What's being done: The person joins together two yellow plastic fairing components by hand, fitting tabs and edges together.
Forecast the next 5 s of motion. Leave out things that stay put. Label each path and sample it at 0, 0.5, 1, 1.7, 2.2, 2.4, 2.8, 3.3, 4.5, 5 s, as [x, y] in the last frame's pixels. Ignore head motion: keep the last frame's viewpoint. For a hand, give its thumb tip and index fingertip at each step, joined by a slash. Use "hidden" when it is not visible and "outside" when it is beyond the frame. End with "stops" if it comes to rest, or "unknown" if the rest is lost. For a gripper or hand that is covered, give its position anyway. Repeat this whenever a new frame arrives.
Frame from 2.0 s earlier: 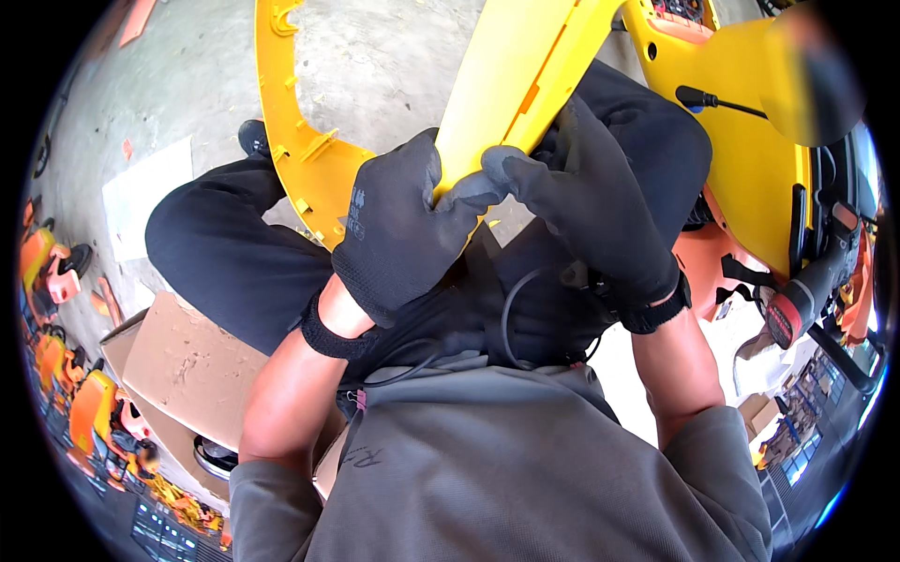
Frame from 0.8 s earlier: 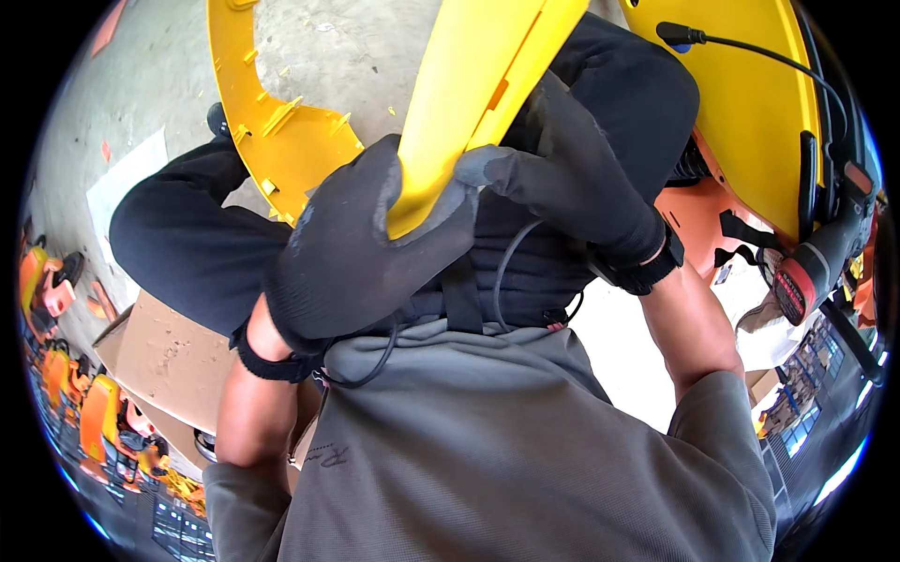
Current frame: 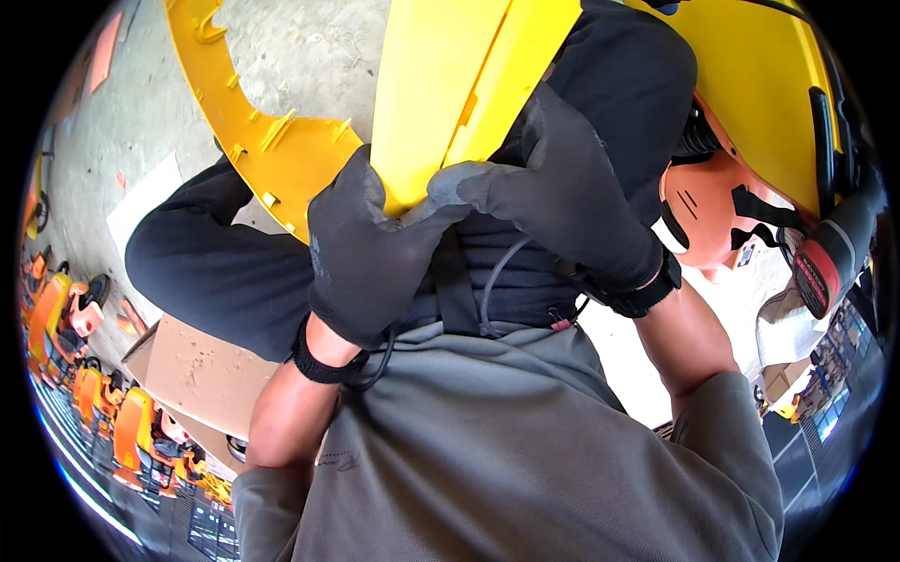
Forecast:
large U-shaped yellow plastic fairing: [419, 105] [434, 106] [451, 103] [474, 126] [477, 131] [463, 122] [412, 69] [407, 38] [436, 88] [388, 22]
small narrow yellow plastic fairing insert: [512, 79] [526, 72] [545, 65] [574, 88] [577, 96] [562, 76] [509, 39] [532, 21] [552, 95] [475, 37]
left hand: [468, 198]/[423, 163] [468, 195]/[416, 164] [474, 193]/[420, 167] [464, 203]/[429, 184] [461, 204]/[426, 188] [460, 190]/[414, 186] [422, 169]/[389, 148] [468, 114]/[385, 50] [478, 173]/[397, 108] [399, 92]/[388, 79]
right hand: [448, 180]/[450, 110] [452, 183]/[449, 115] [472, 177]/[457, 97] [486, 195]/[480, 110] [472, 196]/[483, 113] [470, 178]/[477, 98] [527, 2]/outside [492, 54]/[482, 6] [495, 144]/[501, 95] [479, 48]/outside

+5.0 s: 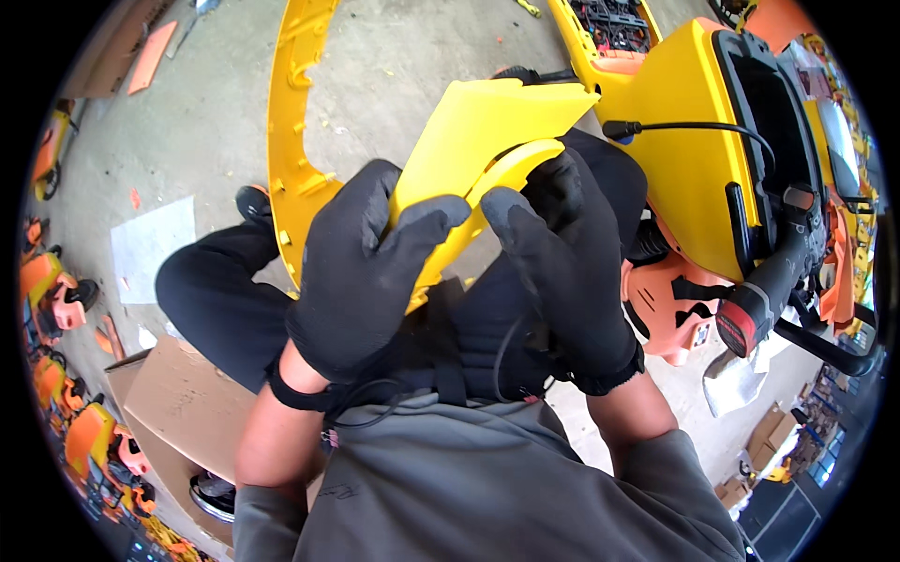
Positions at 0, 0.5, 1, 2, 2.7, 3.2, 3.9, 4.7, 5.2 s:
large U-shaped yellow plastic fairing: [439, 169] [440, 138] [434, 145] [471, 149] [499, 149] [488, 190] [410, 268] [418, 261] [411, 221]
small narrow yellow plastic fairing insert: [489, 190] [464, 221] [461, 227] [490, 222] [530, 190] [482, 203] [459, 180] [461, 201] [455, 155]
left hand: [439, 216]/[430, 204] [464, 179]/[460, 161] [452, 175]/[455, 165] [497, 188]/[500, 177] [519, 188]/[508, 170] [531, 145]/[526, 107] [474, 34]/outside [470, 41]/[499, 27] [440, 18]/[492, 15]
right hand: [491, 199]/[501, 154] [481, 181]/[487, 149] [484, 189]/[494, 164] [533, 145]/[524, 161] [552, 142]/[540, 161] [537, 118]/[528, 154] [461, 51]/[449, 35] [470, 66]/[450, 71] [456, 109]/[457, 79]

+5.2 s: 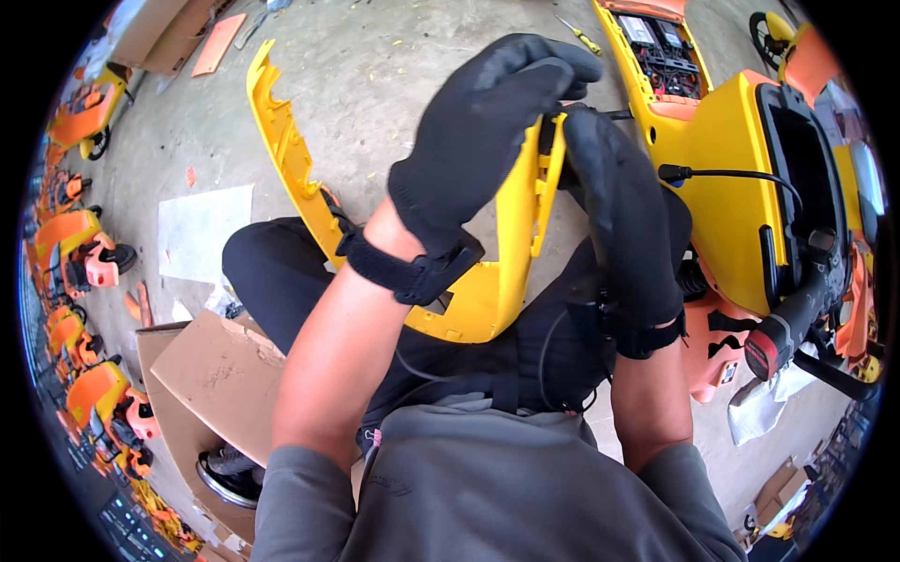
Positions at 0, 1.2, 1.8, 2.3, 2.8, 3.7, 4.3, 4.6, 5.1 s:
large U-shaped yellow plastic fairing: [512, 232] [513, 244] [504, 233] [511, 224] [513, 229] [453, 222] [456, 248] [460, 253] [463, 241]
small narrow yellow plastic fairing insert: [550, 183] [556, 171] [609, 166] [550, 170] [562, 164] [525, 179] [516, 190] stops
left hand: [557, 70]/[591, 71] [564, 114]/[580, 69] [552, 103]/[549, 44] [519, 115]/[523, 83] [514, 118]/[530, 88] [447, 145]/[465, 91] [478, 79]/[521, 104] [492, 96]/[520, 104] [484, 166]/[495, 120]
right hand: [556, 145]/[556, 119] [534, 242]/[538, 202] [568, 226]/[569, 188] [564, 218]/[546, 200] [566, 204]/[543, 185] [510, 238]/[518, 204] [501, 245]/[515, 221] [504, 241]/[521, 218] [501, 246]/[524, 220]

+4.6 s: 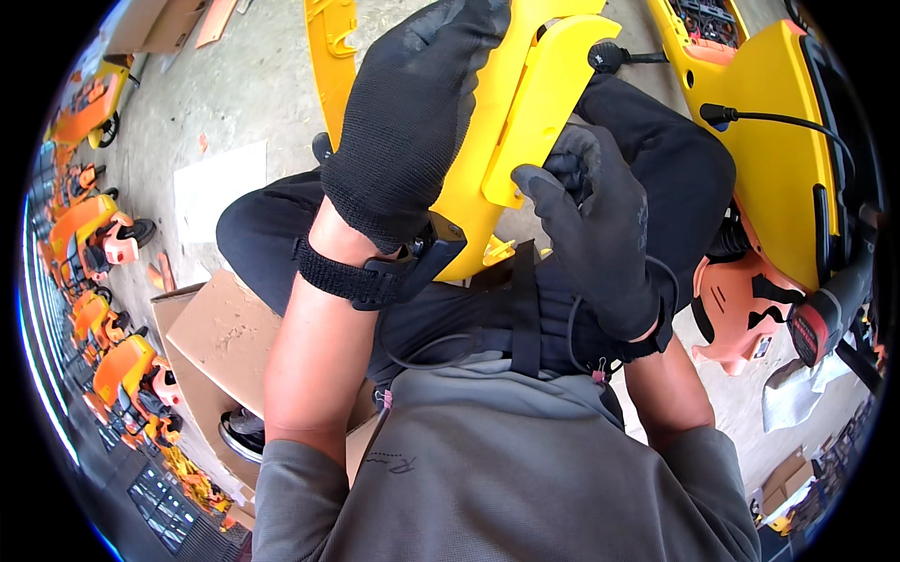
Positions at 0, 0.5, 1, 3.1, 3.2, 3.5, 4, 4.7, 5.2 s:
large U-shaped yellow plastic fairing: [467, 183] [469, 167] [484, 120] [455, 131] [454, 131] [461, 129] [472, 133] [495, 122] [486, 123]
small narrow yellow plastic fairing insert: [543, 110] [539, 111] [558, 107] [540, 93] [540, 92] [543, 93] [551, 100] [563, 87] [554, 88]
left hand: outside/[532, 10] [491, 76]/[501, 24] [511, 153]/[522, 87] [442, 161]/[456, 152] [442, 163]/[456, 150] [450, 162]/[466, 155] [468, 169]/[477, 181] [488, 163]/[497, 171] [477, 169]/[484, 177]
right hand: [524, 172]/[543, 146] [520, 179]/[548, 149] [538, 173]/[551, 146] [519, 158]/[544, 135] [519, 157]/[545, 134] [523, 156]/[548, 133] [529, 158]/[544, 125] [539, 148]/[542, 107] [531, 149]/[534, 114]

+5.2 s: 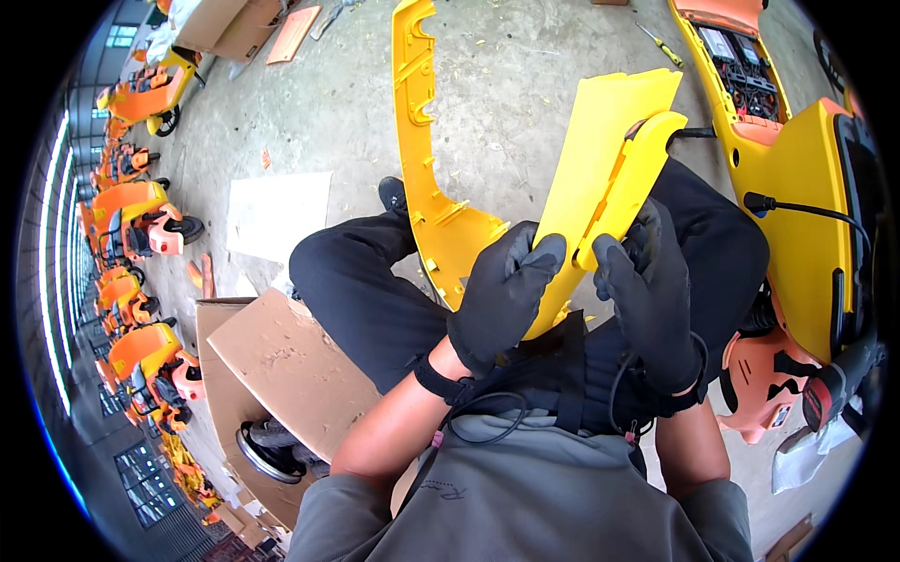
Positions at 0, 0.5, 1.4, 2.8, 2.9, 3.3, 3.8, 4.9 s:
small narrow yellow plastic fairing insert: [630, 185] [630, 187] [630, 189] [635, 193] [643, 197] [646, 200] [639, 200] [631, 194]
right hand: [606, 240]/[610, 206] [605, 241]/[612, 202] [604, 248]/[613, 207] [603, 251]/[620, 205] [609, 250]/[631, 207] [608, 257]/[628, 218] stops

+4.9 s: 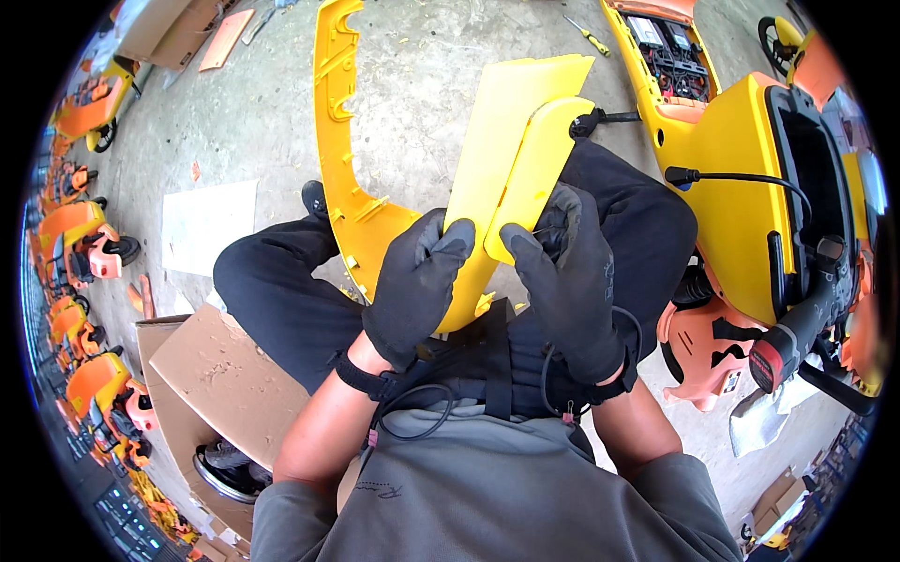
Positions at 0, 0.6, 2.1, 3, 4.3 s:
small narrow yellow plastic fairing insert: [536, 174] [538, 176] [543, 183] [540, 181] [542, 194]
left hand: [466, 232]/[478, 232] [468, 231]/[478, 233] [493, 262]/[483, 242] [484, 250]/[478, 237] [468, 228]/[478, 233]
right hand: [513, 230]/[537, 196] [513, 231]/[537, 197] [509, 246]/[528, 190] [521, 240]/[537, 203] [526, 255]/[538, 233]

